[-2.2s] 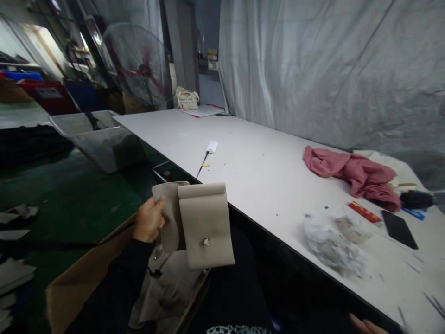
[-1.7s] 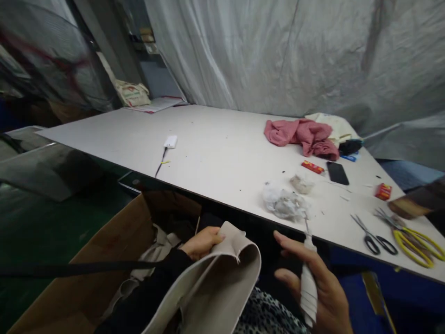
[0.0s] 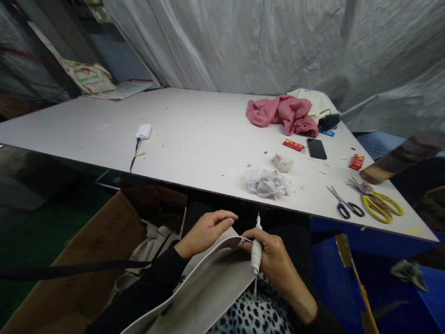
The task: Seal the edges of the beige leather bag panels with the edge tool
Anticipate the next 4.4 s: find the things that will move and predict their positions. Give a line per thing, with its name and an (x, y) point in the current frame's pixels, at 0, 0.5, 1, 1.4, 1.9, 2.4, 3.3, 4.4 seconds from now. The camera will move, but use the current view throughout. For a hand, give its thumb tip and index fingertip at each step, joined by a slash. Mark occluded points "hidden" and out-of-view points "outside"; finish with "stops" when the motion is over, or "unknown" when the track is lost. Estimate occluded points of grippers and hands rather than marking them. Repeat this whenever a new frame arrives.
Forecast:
beige leather bag with metal clasp: (205, 288) (219, 260) (235, 225) (241, 218) (246, 218) (244, 225) (247, 228) (233, 219)
white wrapped edge tool: (257, 252) (260, 238) (309, 214) (306, 197) (297, 193) (308, 195) (285, 190) (303, 192)
left hand: (233, 222)/(238, 221) (245, 232)/(249, 228) (243, 203)/(242, 212) (252, 202)/(248, 207) (255, 201)/(253, 205) (257, 205)/(255, 208) (263, 212)/(261, 215) (247, 197)/(243, 201)
right hand: (240, 243)/(239, 243) (244, 226)/(243, 229) (292, 199)/(284, 193) (287, 186)/(284, 187) (279, 183)/(277, 184) (284, 187)/(279, 190) (271, 189)/(269, 205) (286, 183)/(281, 185)

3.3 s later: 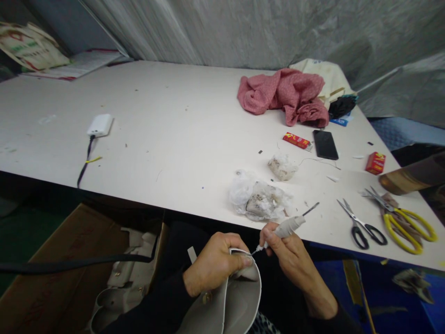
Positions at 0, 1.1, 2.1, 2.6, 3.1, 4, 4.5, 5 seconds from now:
beige leather bag with metal clasp: (228, 297) (207, 278) (197, 306) (198, 310) (194, 312) (190, 328) outside outside
white wrapped edge tool: (286, 228) (314, 233) (288, 247) (276, 253) (262, 329) (268, 296) (279, 318) outside
left hand: (252, 263)/(250, 266) (230, 236)/(226, 238) (221, 262)/(219, 265) (223, 266)/(221, 270) (225, 267)/(221, 266) (226, 268)/(221, 267) (158, 239)/(155, 235) outside
right hand: (265, 228)/(262, 249) (288, 214)/(281, 213) (255, 240)/(248, 253) (241, 250)/(238, 264) (231, 303)/(228, 300) (237, 272)/(241, 265) (240, 279)/(245, 271) (232, 315)/(238, 305)

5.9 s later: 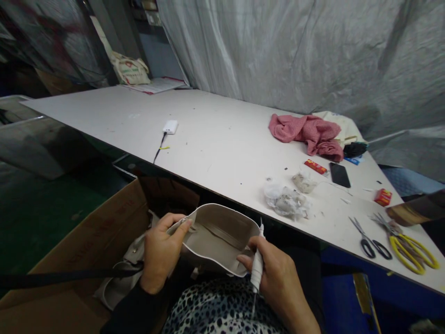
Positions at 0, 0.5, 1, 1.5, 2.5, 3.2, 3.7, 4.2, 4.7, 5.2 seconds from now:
beige leather bag with metal clasp: (219, 239) (219, 237) (221, 238) (219, 238) (218, 239) (202, 267) (220, 261) (232, 224) (274, 241) (268, 242)
white wrapped edge tool: (257, 267) (257, 253) (269, 250) (270, 254) (268, 254) (274, 271) (280, 245) (316, 244) (330, 224) (318, 216)
left hand: (189, 220)/(188, 222) (191, 229)/(189, 238) (192, 229)/(190, 237) (186, 229)/(188, 235) (191, 234)/(186, 235) (170, 177)/(194, 185) (259, 242)/(271, 232) (256, 198)/(251, 199) (280, 227)/(279, 231) (278, 227)/(276, 229)
right hand: (241, 255)/(248, 249) (249, 248)/(252, 242) (253, 241)/(265, 242) (252, 243)/(265, 244) (251, 244)/(263, 244) (254, 259)/(262, 261) (265, 230)/(274, 235) (300, 222)/(294, 213) (309, 208)/(305, 210) (300, 202)/(297, 205)

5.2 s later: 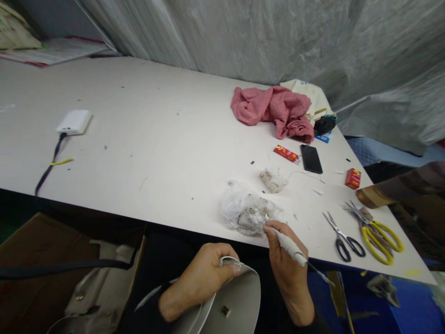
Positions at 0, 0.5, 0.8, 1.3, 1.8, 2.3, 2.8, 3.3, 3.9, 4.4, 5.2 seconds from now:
beige leather bag with metal clasp: (226, 304) (221, 315) (222, 320) (221, 321) (216, 308) (217, 301) (197, 294) (206, 313) (205, 318) (213, 302) (206, 261)
white wrapped edge tool: (291, 248) (308, 261) (293, 270) (284, 262) (295, 264) (306, 256) (293, 246) (287, 253) (276, 253) (279, 283) (323, 283)
left hand: (240, 270)/(239, 272) (239, 276)/(237, 275) (241, 280)/(239, 277) (241, 282)/(238, 281) (234, 264)/(228, 264) (232, 259)/(228, 262) (217, 240)/(211, 239) (226, 259)/(220, 257) (229, 265)/(222, 262) (228, 261)/(221, 263) (206, 233)/(198, 239)
right hand: (267, 229)/(265, 228) (278, 248)/(268, 255) (266, 259)/(257, 268) (259, 256)/(253, 273) (271, 248)/(260, 254) (278, 233)/(272, 233) (267, 229)/(265, 229) (255, 245)/(248, 257) (246, 248)/(240, 260) (246, 266)/(237, 274) (299, 273)/(283, 258)

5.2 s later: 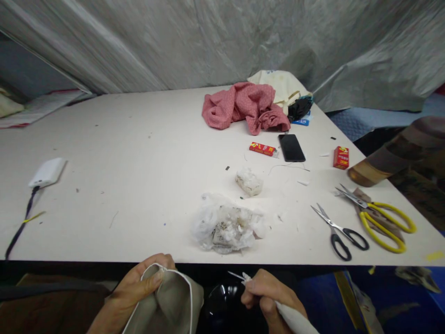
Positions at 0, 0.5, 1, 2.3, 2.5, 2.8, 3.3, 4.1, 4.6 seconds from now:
beige leather bag with metal clasp: (167, 304) (175, 288) (174, 286) (170, 286) (170, 286) (172, 284) (172, 284) (171, 288) outside
white wrapped edge tool: (292, 317) (299, 288) (271, 245) (262, 269) (261, 268) (259, 269) (259, 269) (276, 241) (270, 238)
small white glue bottle: (257, 226) (257, 226) (260, 226) (247, 246) (245, 245) (244, 245) (243, 243) (252, 227) (254, 228)
left hand: (164, 270)/(161, 276) (172, 257)/(163, 266) (170, 256)/(164, 267) (171, 259)/(169, 265) (170, 259)/(168, 266) stops
right hand: (264, 307)/(245, 289) (275, 277)/(259, 268) (264, 235)/(260, 223) (253, 255)/(248, 243) (257, 256)/(247, 246) (256, 257)/(244, 245) (260, 258)/(244, 243) (264, 233)/(257, 226) (262, 230)/(260, 219)

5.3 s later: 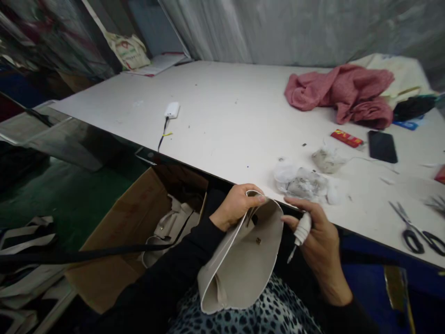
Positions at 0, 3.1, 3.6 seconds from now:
beige leather bag: hidden (184, 230) (175, 198)
white wrapped edge tool: (302, 230) hidden (216, 181)
left hand: (270, 200)/(264, 200) (190, 221)/(188, 220) (176, 211)/(172, 218)

